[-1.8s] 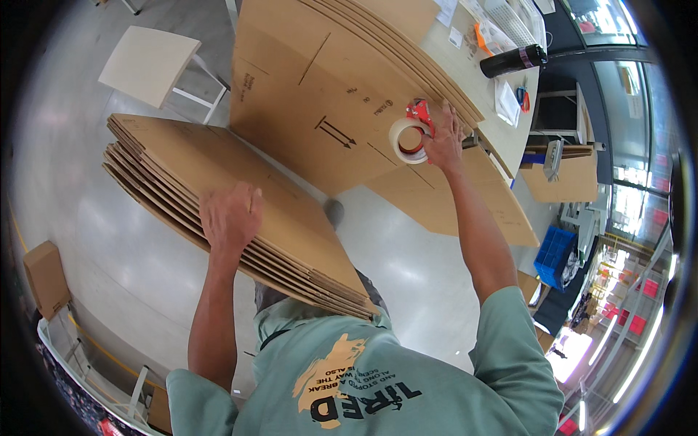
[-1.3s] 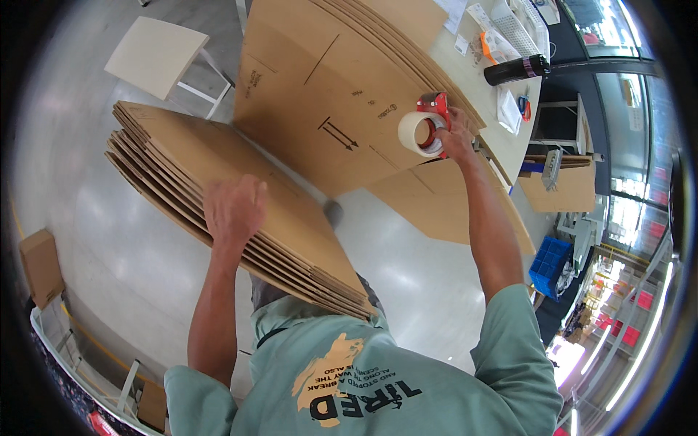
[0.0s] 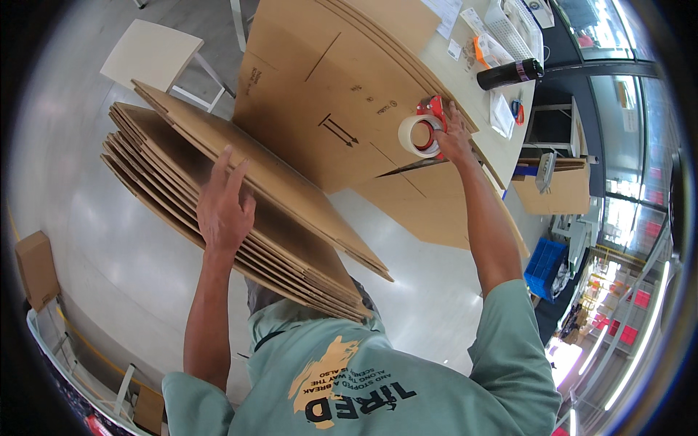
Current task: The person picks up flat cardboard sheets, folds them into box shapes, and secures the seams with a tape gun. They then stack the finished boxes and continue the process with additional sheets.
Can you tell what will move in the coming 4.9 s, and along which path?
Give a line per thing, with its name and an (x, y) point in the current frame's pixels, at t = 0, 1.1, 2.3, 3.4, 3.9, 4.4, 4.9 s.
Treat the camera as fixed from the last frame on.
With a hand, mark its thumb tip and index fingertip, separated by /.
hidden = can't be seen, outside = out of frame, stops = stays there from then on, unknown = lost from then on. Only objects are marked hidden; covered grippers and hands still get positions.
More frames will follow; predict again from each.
red tape gun with tape roll: (423, 130) (365, 183) (324, 204) (341, 186) (397, 136) (409, 147) (425, 167)
stack of flat cardboard sheets: (234, 216) (220, 229) (260, 228) (259, 209) (265, 201) (259, 202) (256, 209)
flat cardboard sheet with arrows: (327, 96) (262, 187) hidden hidden hidden hidden hidden
flat cardboard sheet with arrows: hidden hidden hidden (384, 110) (356, 99) (341, 102) (303, 172)
left hand: (241, 196)/(244, 166) (241, 191)/(248, 163) (241, 169)/(235, 135) (239, 172)/(233, 173) (241, 180)/(238, 182) (248, 176)/(245, 174) (256, 173)/(250, 140)
right hand: (435, 132)/(439, 106) (380, 185)/(369, 174) (340, 210)/(331, 212) (358, 193)/(349, 190) (410, 136)/(411, 135) (421, 154)/(418, 135) (441, 177)/(428, 171)

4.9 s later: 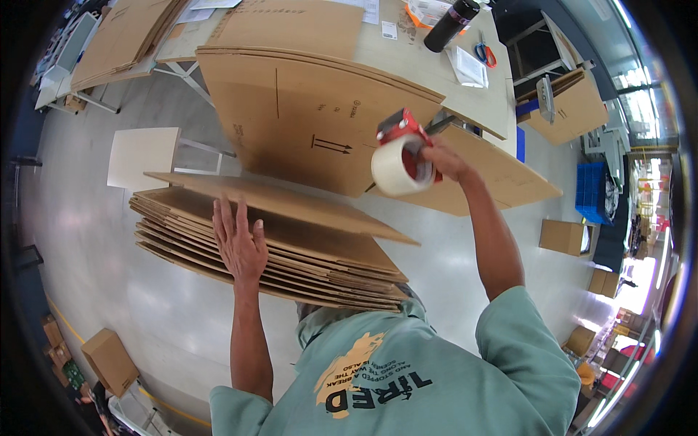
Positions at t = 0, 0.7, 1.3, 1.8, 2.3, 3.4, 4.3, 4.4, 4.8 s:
red tape gun with tape roll: (402, 155) (398, 119) (385, 112) (386, 123) (368, 140) hidden outside outside outside
stack of flat cardboard sheets: (267, 249) (271, 247) (277, 239) (282, 237) (280, 232) (307, 189) (308, 163) stops
flat cardboard sheet with arrows: hidden (304, 121) (306, 113) (308, 131) (296, 143) (533, 363) outside outside outside
flat cardboard sheet with arrows: (305, 122) (288, 209) hidden hidden hidden hidden hidden hidden hidden
left hand: (257, 221)/(241, 198) (259, 224)/(253, 205) (300, 280)/(275, 235) (294, 276)/(286, 235) (296, 272)/(291, 233) (309, 243)/(302, 197) outside outside (197, 421)/(187, 417)
right hand: (419, 157)/(408, 156) (408, 115)/(407, 103) (393, 110)/(392, 103) (396, 119)/(385, 106) (378, 132)/(368, 125) unknown

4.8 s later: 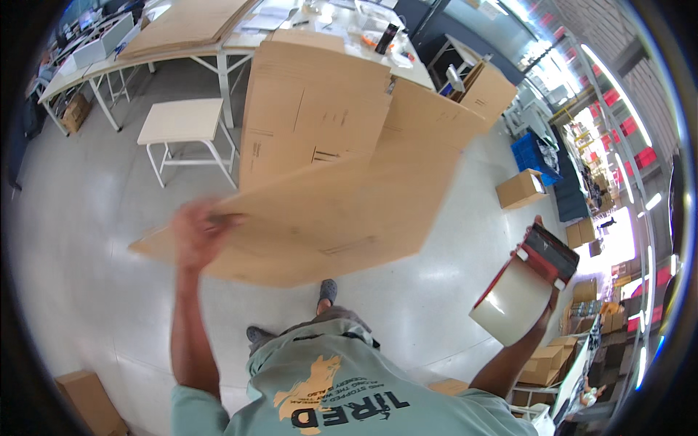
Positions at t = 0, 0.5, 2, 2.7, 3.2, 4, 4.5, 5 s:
red tape gun with tape roll: (526, 286) (345, 199) (110, 337) (127, 294) (123, 314) (116, 314) (93, 243) (86, 165)
flat cardboard sheet with arrows: (327, 213) (88, 217) (125, 339) (132, 350) (131, 343) (136, 337) (73, 301) (84, 385)
left hand: (240, 218)/(226, 210) (43, 299)/(40, 293) (154, 307)/(145, 325) (146, 324)/(148, 342) (144, 324)/(142, 339) (173, 338)/(176, 352) (168, 355)/(177, 348) (129, 429)/(131, 424)
right hand: (561, 259)/(536, 228) (360, 195)/(346, 178) (105, 331)/(109, 329) (122, 296)/(120, 286) (124, 326)/(115, 302) (126, 326)/(110, 309) unknown

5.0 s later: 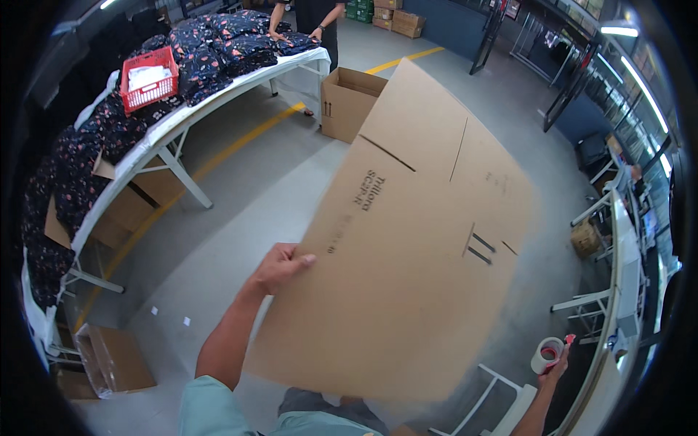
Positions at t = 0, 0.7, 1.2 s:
red tape gun with tape roll: (551, 354) (422, 331) (403, 324)
flat cardboard sheet with arrows: (398, 240) (389, 291) (383, 291)
left hand: (318, 261)/(321, 263) (373, 325)/(368, 324) (372, 312)/(369, 305)
right hand: (566, 344)/(559, 341) (423, 328)/(428, 323) (410, 320)/(411, 316)

